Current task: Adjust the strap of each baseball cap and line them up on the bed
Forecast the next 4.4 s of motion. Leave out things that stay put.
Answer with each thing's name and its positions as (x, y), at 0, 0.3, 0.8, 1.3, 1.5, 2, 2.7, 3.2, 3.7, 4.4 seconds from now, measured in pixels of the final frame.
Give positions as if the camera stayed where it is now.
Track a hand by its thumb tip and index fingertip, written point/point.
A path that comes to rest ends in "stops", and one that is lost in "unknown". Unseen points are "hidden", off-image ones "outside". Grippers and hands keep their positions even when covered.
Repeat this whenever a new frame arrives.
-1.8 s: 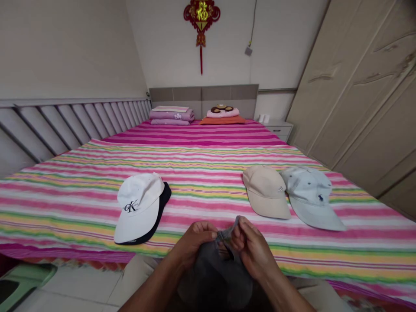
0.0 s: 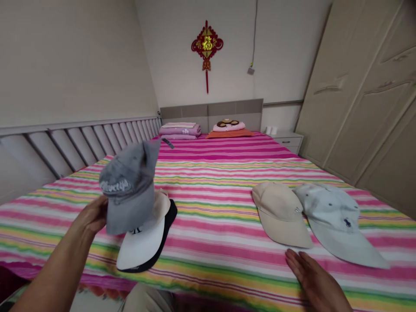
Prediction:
gray baseball cap with white lettering: (130, 186) (144, 225) stops
beige baseball cap: (280, 211) (281, 209) (259, 209) (244, 281) (255, 304) outside outside outside (280, 305) (165, 211)
left hand: (113, 196)/(116, 193) (130, 229)/(133, 231) (190, 239)/(193, 233) (214, 237)/(222, 226) (229, 251)/(240, 250) (249, 268)/(246, 265) (247, 266)/(243, 265) (240, 249)/(237, 256) unknown
right hand: (296, 253)/(300, 251) (293, 238)/(300, 236) (273, 247)/(273, 238) (277, 290)/(265, 287) (271, 257)/(251, 248) (270, 271)/(271, 277) (262, 261)/(264, 274) (281, 235)/(281, 250) (276, 250)/(282, 247) (285, 240)/(283, 235)

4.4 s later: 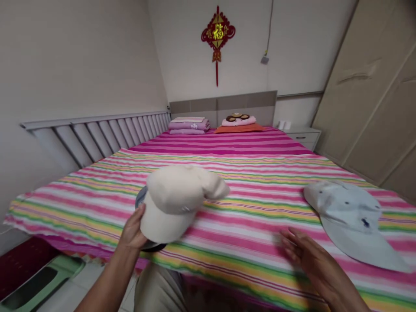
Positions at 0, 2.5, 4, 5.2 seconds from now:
beige baseball cap: (176, 198) (159, 209) stops
light blue baseball cap: (350, 218) (259, 248) (266, 284) (245, 255)
left hand: (148, 205)/(151, 200) (226, 214)/(228, 213) (255, 246)/(252, 245) (197, 244)/(203, 234)
right hand: (293, 234)/(291, 229) (283, 302)/outside (276, 239)/(284, 255) (289, 219)/(286, 215)

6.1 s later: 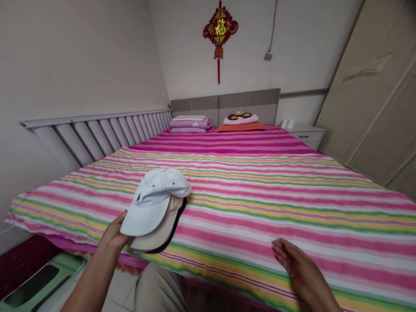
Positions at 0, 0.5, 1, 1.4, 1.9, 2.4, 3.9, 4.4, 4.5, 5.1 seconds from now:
light blue baseball cap: (155, 198) (151, 191) (149, 207) (148, 213) (152, 208) (155, 202) stops
left hand: (130, 213)/(136, 208) (127, 203)/(130, 194) (123, 226)/(130, 217) (124, 232)/(129, 225) unknown

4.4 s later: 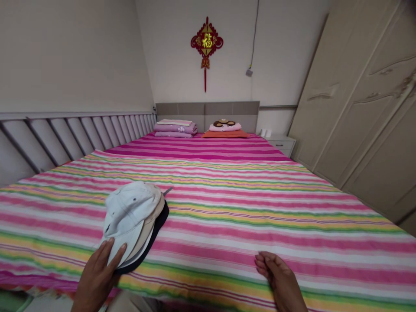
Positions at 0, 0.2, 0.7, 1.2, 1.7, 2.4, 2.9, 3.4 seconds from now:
light blue baseball cap: (129, 217) (129, 217) (129, 217) (129, 217) (129, 217) (126, 223) stops
right hand: (265, 255)/(262, 254) (265, 255)/(262, 254) (263, 254)/(260, 254) (263, 255)/(261, 254) (262, 255)/(261, 254) (262, 255)/(261, 255) (262, 256)/(261, 254) (247, 272)/(245, 292)

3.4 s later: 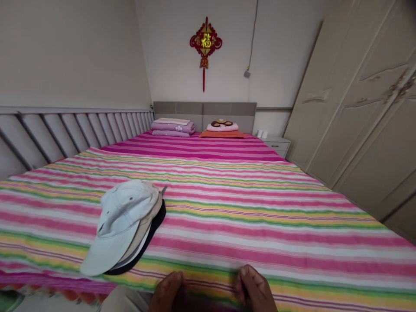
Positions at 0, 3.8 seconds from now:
light blue baseball cap: (122, 221) (231, 256)
left hand: (183, 268)/(184, 285) (190, 286)/(215, 279)
right hand: (241, 265)/(239, 284) (261, 246)/(238, 252)

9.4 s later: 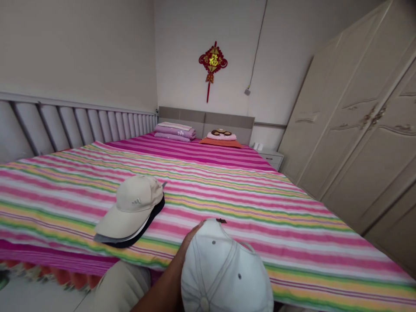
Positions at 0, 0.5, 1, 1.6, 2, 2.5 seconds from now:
light blue baseball cap: hidden (210, 281) (208, 288) (210, 293) (212, 296) (211, 300)

